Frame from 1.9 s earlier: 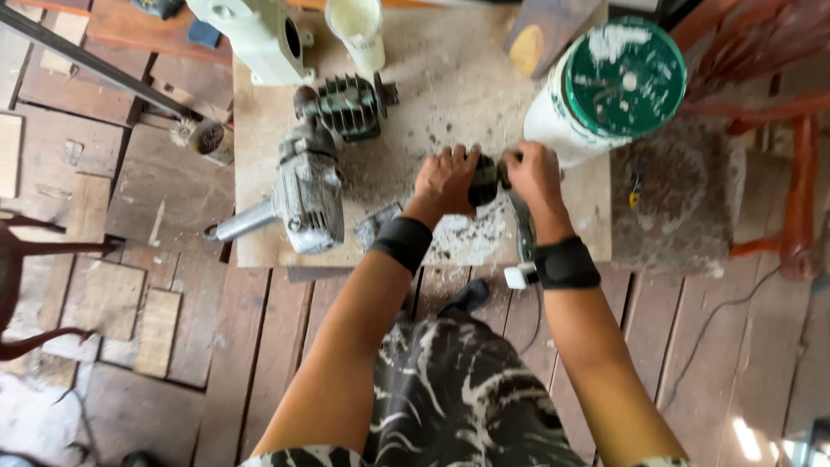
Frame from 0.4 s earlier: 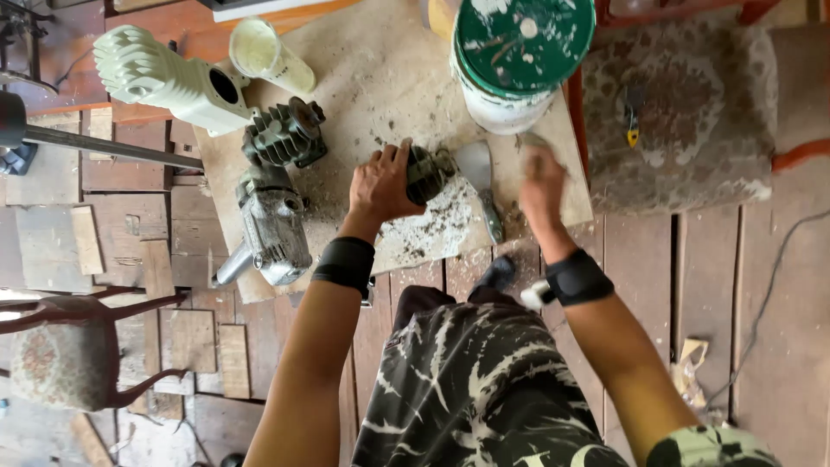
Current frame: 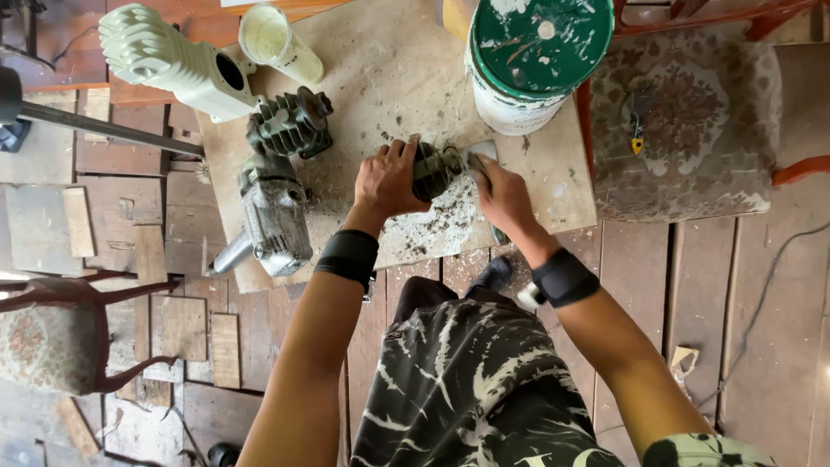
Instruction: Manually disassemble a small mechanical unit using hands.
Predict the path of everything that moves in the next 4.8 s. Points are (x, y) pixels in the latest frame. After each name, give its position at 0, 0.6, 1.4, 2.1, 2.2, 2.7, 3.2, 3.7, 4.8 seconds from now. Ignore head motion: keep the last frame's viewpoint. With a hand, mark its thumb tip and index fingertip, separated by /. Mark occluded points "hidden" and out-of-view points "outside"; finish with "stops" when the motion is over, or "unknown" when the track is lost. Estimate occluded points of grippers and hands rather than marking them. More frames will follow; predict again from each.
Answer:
small dark green finned gearbox: (431, 171) (434, 168) (436, 169) (433, 166) (430, 163) (431, 156) (435, 148) (432, 151) (440, 155)
small folded piece of sandpaper: (476, 165) (464, 171) (456, 152) (461, 149) (460, 152) (467, 157) (463, 144) (482, 138) (471, 149)
left hand: (426, 207)/(414, 136) (430, 204)/(413, 134) (439, 205)/(415, 135) (434, 203)/(409, 132) (431, 202)/(405, 133) (429, 191)/(404, 129) (436, 183)/(401, 126) (437, 188)/(400, 127) (447, 194)/(411, 127)
right hand: (484, 171)/(478, 154) (472, 181)/(474, 164) (472, 171)/(463, 136) (453, 159)/(456, 134) (457, 160)/(465, 141) (451, 155)/(466, 153) (453, 141)/(461, 140) (475, 125)/(477, 129) (463, 140)/(479, 125)

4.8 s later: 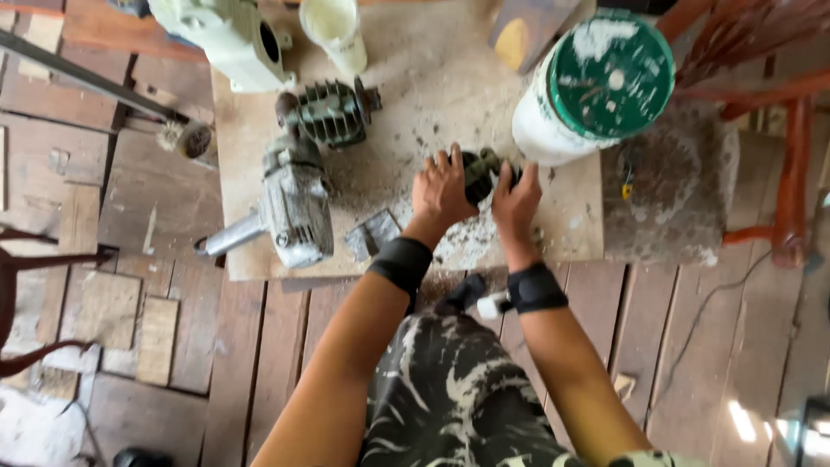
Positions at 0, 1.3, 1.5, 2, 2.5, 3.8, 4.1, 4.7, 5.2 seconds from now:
small folded piece of sandpaper: (512, 176) (504, 179) (508, 168) (497, 151) (482, 150) (476, 152) (465, 155) (511, 126) (484, 149)
left hand: (474, 213)/(451, 143) (477, 203)/(445, 144) (477, 207)/(445, 145) (474, 204)/(444, 140) (478, 195)/(445, 133) (479, 198)/(448, 149) (478, 215)/(444, 156) stops
right hand: (507, 167)/(523, 156) (499, 164)/(507, 170) (501, 150)/(511, 158) (490, 141)/(502, 141) (478, 145)/(488, 141) (469, 157)/(480, 147) (465, 161)/(474, 152) (490, 130)/(503, 130) (482, 156)/(494, 148)

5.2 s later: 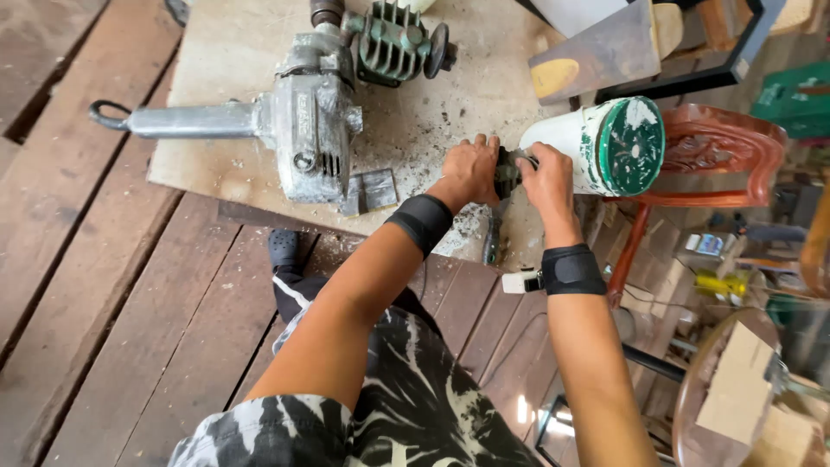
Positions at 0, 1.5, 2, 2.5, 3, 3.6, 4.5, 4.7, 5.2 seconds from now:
small dark green finned gearbox: (504, 174) (517, 171) (516, 166) stops
small folded piece of sandpaper: (524, 158) (540, 172) (541, 181) (530, 156) (540, 135) (534, 143) (533, 147) stops
left hand: (493, 205)/(488, 148) (504, 203)/(499, 150) (505, 198)/(499, 147) (500, 190)/(495, 142) (503, 189)/(498, 139) (502, 193)/(497, 137) stops
right hand: (518, 163)/(533, 161) (524, 169)/(538, 169) (530, 176)/(542, 175) (531, 156)/(541, 154) (542, 140)/(548, 132) (538, 149)/(533, 139) stops

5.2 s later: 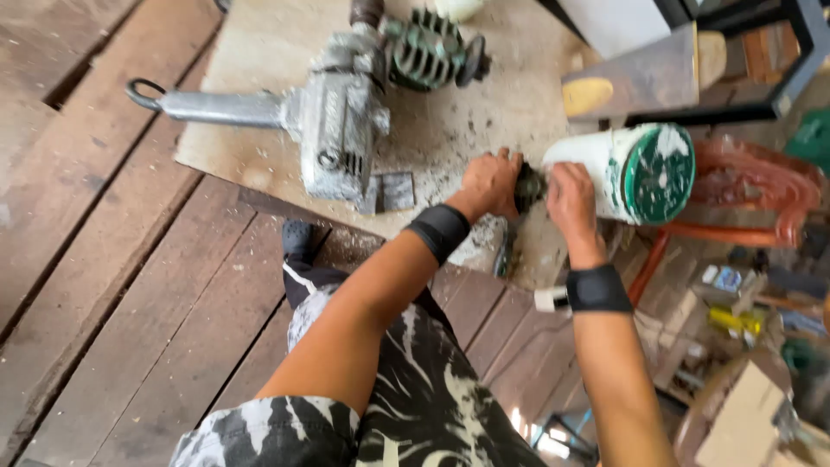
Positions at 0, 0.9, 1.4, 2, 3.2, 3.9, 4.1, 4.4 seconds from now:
small folded piece of sandpaper: (546, 178) (543, 173) (544, 178) (544, 172) (536, 165) (545, 162) (549, 161) (539, 135)
left hand: (512, 219)/(511, 160) (508, 216)/(509, 162) (508, 221)/(510, 165) (509, 217)/(511, 165) (504, 217)/(506, 170) (513, 214)/(504, 169) (512, 213)/(502, 169) (509, 212)/(495, 164)
right hand: (555, 180)/(547, 171) (553, 177)/(547, 170) (552, 178)/(547, 170) (538, 168)/(544, 164) (530, 155)/(537, 153) (533, 152)/(537, 150) (549, 150)/(551, 146) (536, 133)/(539, 132)

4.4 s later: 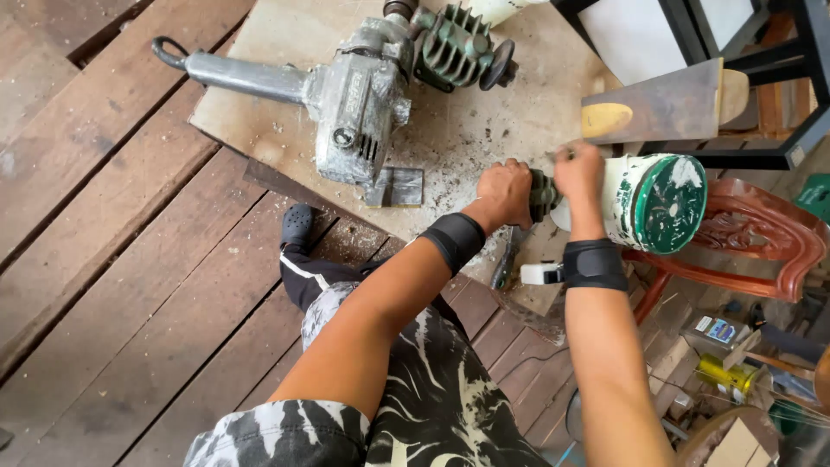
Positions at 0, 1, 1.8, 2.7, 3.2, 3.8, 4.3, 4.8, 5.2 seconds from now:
small dark green finned gearbox: (539, 195) (525, 193) (515, 194) (501, 188) (479, 192) (503, 194) (504, 204) (501, 201) (498, 197)
small folded piece of sandpaper: (560, 156) (571, 200) (525, 218) (508, 238) (511, 242) (504, 256) (512, 205) (498, 194) (492, 203)
left hand: (522, 226)/(514, 178) (512, 225)/(503, 165) (510, 225)/(504, 170) (486, 219)/(503, 158) (446, 214)/(486, 153) (479, 214)/(519, 167) (480, 224)/(521, 178) (476, 223)/(515, 175) (473, 216)/(512, 169)
right hand: (558, 153)/(560, 153) (566, 185)/(579, 183) (529, 210)/(528, 217) (507, 237)/(509, 236) (507, 238)/(519, 235) (497, 254)/(505, 261) (511, 199)/(517, 198) (510, 192)/(500, 198) (499, 206)/(491, 214)

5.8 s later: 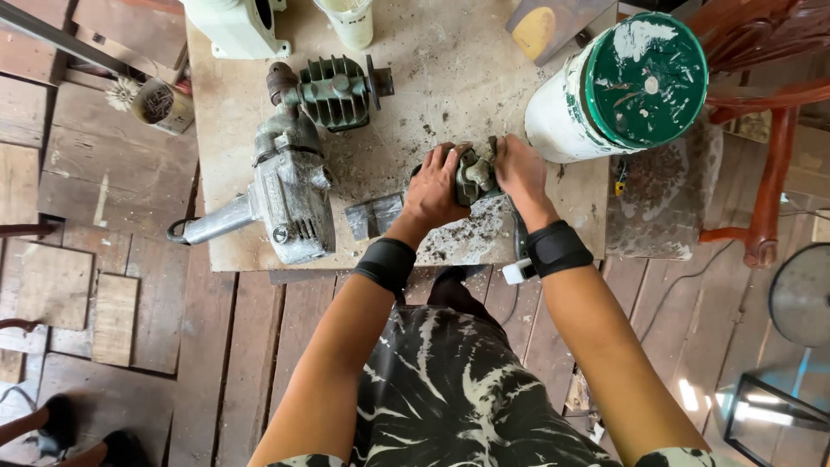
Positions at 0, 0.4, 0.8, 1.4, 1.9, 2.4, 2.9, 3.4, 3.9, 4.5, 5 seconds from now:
small folded piece of sandpaper: (494, 148) (501, 160) (506, 175) (493, 147) (516, 204) (504, 177) (505, 154) (521, 199) (511, 200) (504, 191) (506, 189)
right hand: (502, 140)/(507, 151) (507, 152)/(509, 162) (508, 169)/(512, 179) (500, 138)/(504, 148) (520, 201)/(525, 205) (503, 174)/(511, 182) (513, 145)/(513, 157) (525, 194)/(528, 199) (508, 202)/(514, 199) (503, 195)/(513, 198) (504, 192)/(516, 199)

